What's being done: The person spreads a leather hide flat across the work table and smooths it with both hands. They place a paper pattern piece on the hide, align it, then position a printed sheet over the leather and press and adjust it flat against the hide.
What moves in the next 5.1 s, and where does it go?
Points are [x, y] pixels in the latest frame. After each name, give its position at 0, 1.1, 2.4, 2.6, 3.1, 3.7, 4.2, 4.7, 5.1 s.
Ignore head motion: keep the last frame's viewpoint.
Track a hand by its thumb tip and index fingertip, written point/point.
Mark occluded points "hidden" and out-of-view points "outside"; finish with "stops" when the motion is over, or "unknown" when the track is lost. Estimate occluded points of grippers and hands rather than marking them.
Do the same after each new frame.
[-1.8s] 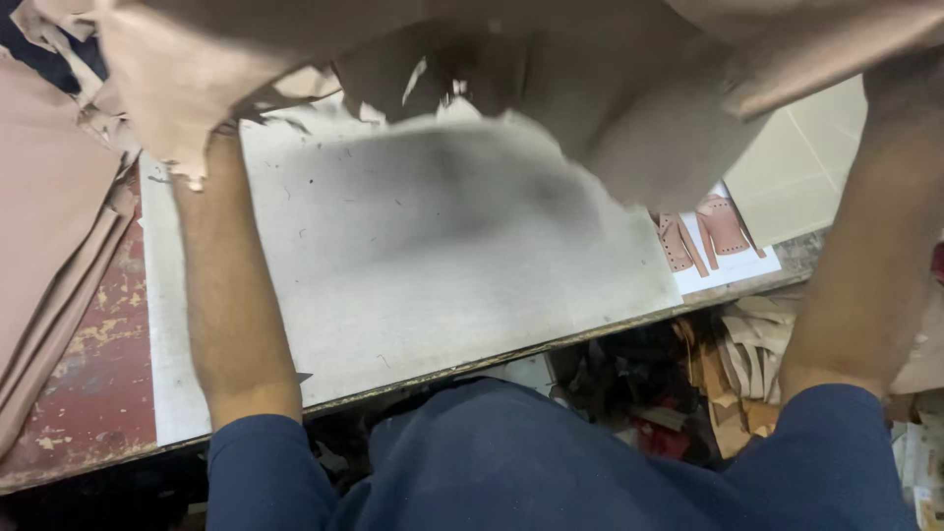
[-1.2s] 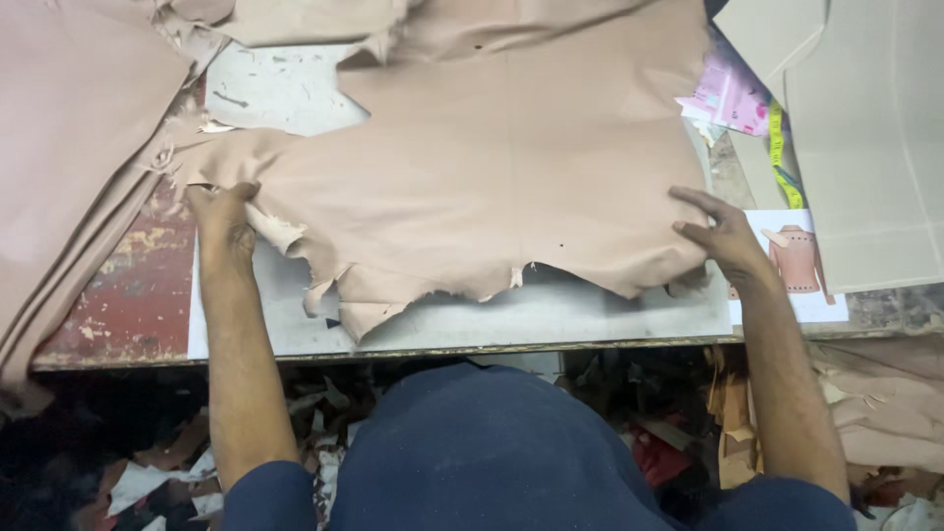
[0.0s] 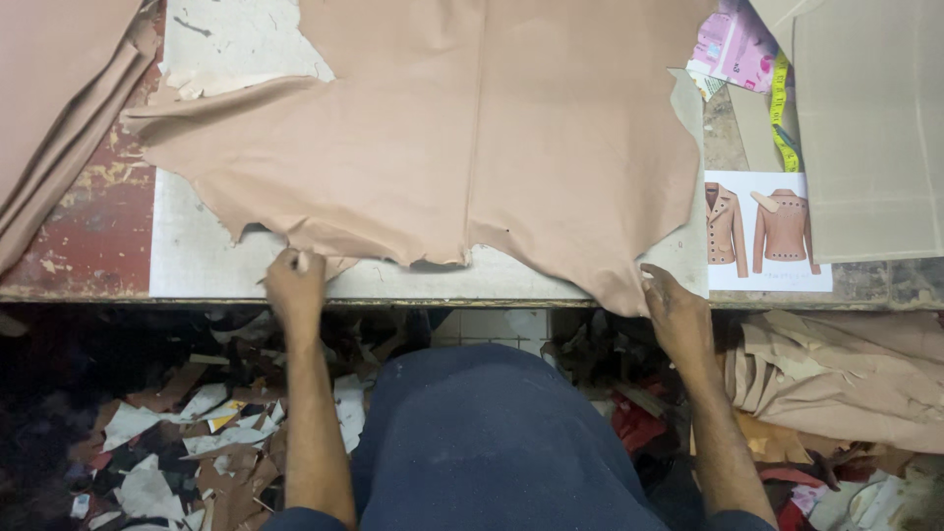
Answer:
left hand: [319, 256]/[304, 256] [432, 166]/[426, 113] [295, 129]/[269, 85] [390, 181]/[378, 141] [392, 222]/[349, 129] [376, 241]/[336, 143] [376, 250]/[337, 150] [376, 250]/[338, 150] [380, 243]/[343, 147]
right hand: [647, 284]/[648, 266] [442, 270]/[406, 220] [451, 191]/[456, 134] [448, 190]/[459, 139] [411, 232]/[423, 165] [457, 198]/[462, 150] [628, 94]/[646, 58] [637, 89]/[681, 55] [640, 88]/[682, 56]

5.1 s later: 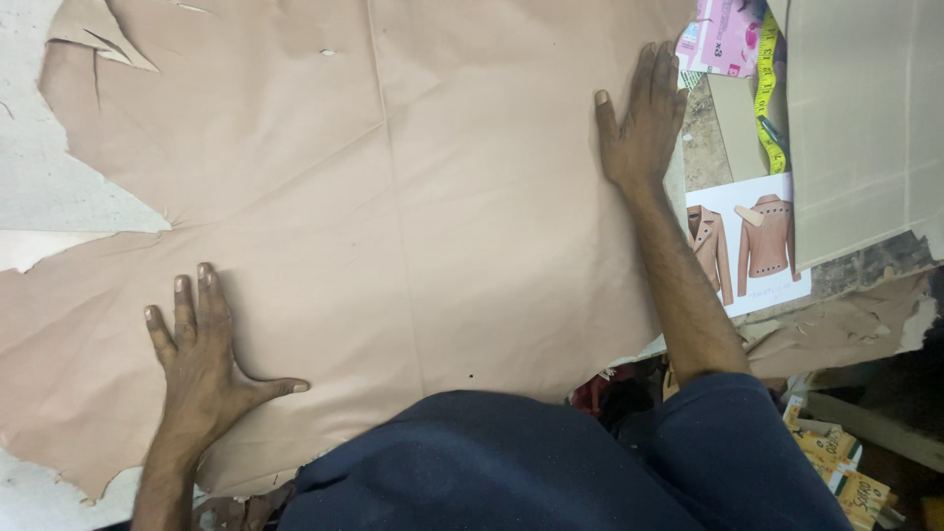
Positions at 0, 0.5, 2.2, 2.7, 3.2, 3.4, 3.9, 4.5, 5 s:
tan leather hide with a long side flap: [391, 174] [390, 166] hidden [407, 199] [392, 186] [388, 183] [396, 195] [388, 217] [394, 218]
left hand: [309, 392]/[209, 275] [324, 367]/[230, 275] unknown
right hand: [599, 96]/[651, 46] [553, 94]/[557, 37] unknown

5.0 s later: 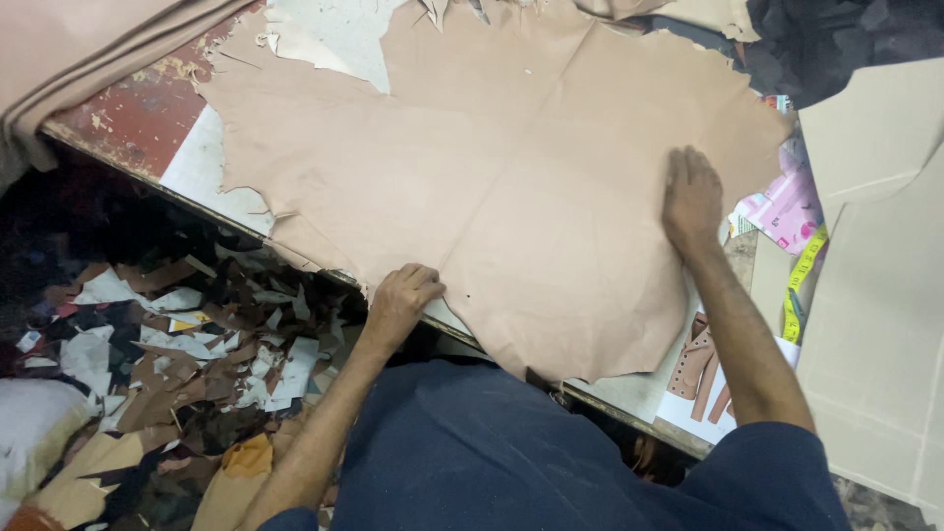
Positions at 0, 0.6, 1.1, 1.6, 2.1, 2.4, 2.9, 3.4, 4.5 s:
tan leather hide with a long side flap: [494, 177] [469, 187] [193, 63] outside outside outside outside hidden hidden
tan leather hide with ragged edges: [66, 30] [66, 30] [66, 30] [66, 30] [66, 30] outside [349, 246] [404, 220] [443, 219]
left hand: [435, 298]/[442, 288] [417, 242]/[417, 240] outside outside [137, 82]/[116, 48] [107, 81]/[84, 58] [158, 213]/[188, 192] [270, 43]/outside [327, 215]/[321, 190]
right hand: [669, 174]/[677, 139] [566, 163]/[539, 104] outside outside outside outside [517, 316]/[516, 291] [659, 260]/[677, 237] [549, 365]/[553, 380]

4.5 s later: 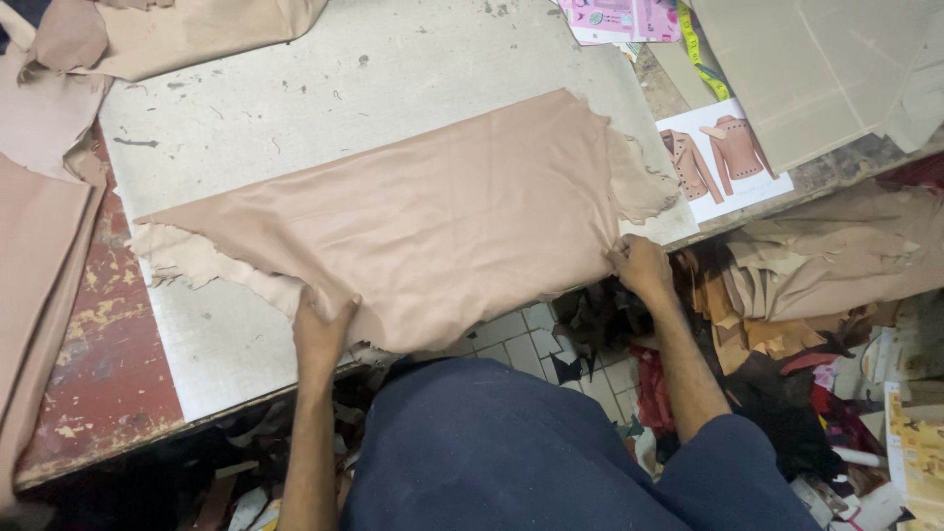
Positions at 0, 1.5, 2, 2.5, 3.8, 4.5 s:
tan leather hide with ragged edges: [435, 221] [419, 291] [380, 12] [405, 122] [408, 161] [407, 149]
left hand: [350, 300]/[322, 288] [25, 163]/[8, 109] outside [259, 236]/[249, 224] [649, 267]/[672, 223] [238, 245]/[197, 230]
right hand: [604, 250]/[615, 257] [625, 126]/[599, 111] outside [599, 169]/[582, 130] [557, 241]/[546, 211] [370, 279]/[351, 224]

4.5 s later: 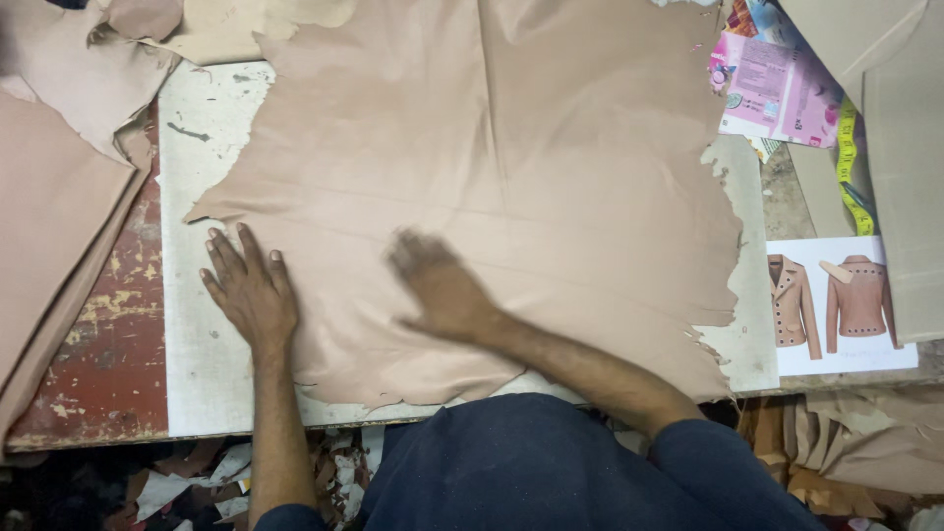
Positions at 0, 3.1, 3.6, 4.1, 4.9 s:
tan leather hide with ragged edges: [479, 192] [500, 120] stops
cream paper jacket pattern piece: [912, 192] [933, 146] outside [584, 213] [523, 247]
right hand: [401, 323]/[398, 256] outside outside [756, 272]/[747, 247] [713, 234]/[718, 212]

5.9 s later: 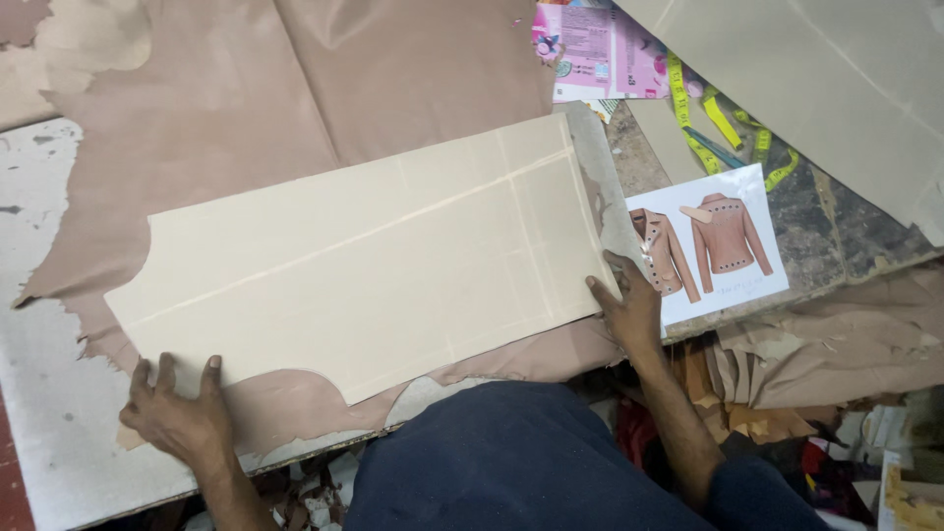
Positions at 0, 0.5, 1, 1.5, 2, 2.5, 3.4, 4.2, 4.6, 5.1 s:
cream paper jacket pattern piece: [376, 258] [364, 235] [354, 237] [349, 239] [276, 278] [301, 201] [395, 161] [365, 156] [380, 165] [383, 174]
left hand: [222, 368]/[167, 368] [228, 362]/[173, 361] [228, 360]/[172, 356] [212, 356]/[153, 355] [101, 438]/[100, 416] [423, 370]/[446, 370] [392, 298]/[337, 261] [392, 288]/[351, 248] stops
right hand: [590, 281]/[607, 252] [579, 238]/[593, 203] [575, 226]/[590, 194] [578, 218]/[591, 191] [559, 223]/[577, 187] [443, 337]/[430, 325] [573, 248]/[578, 230] [499, 352]/[502, 319] [534, 332]/[533, 292] [531, 326]/[530, 290]

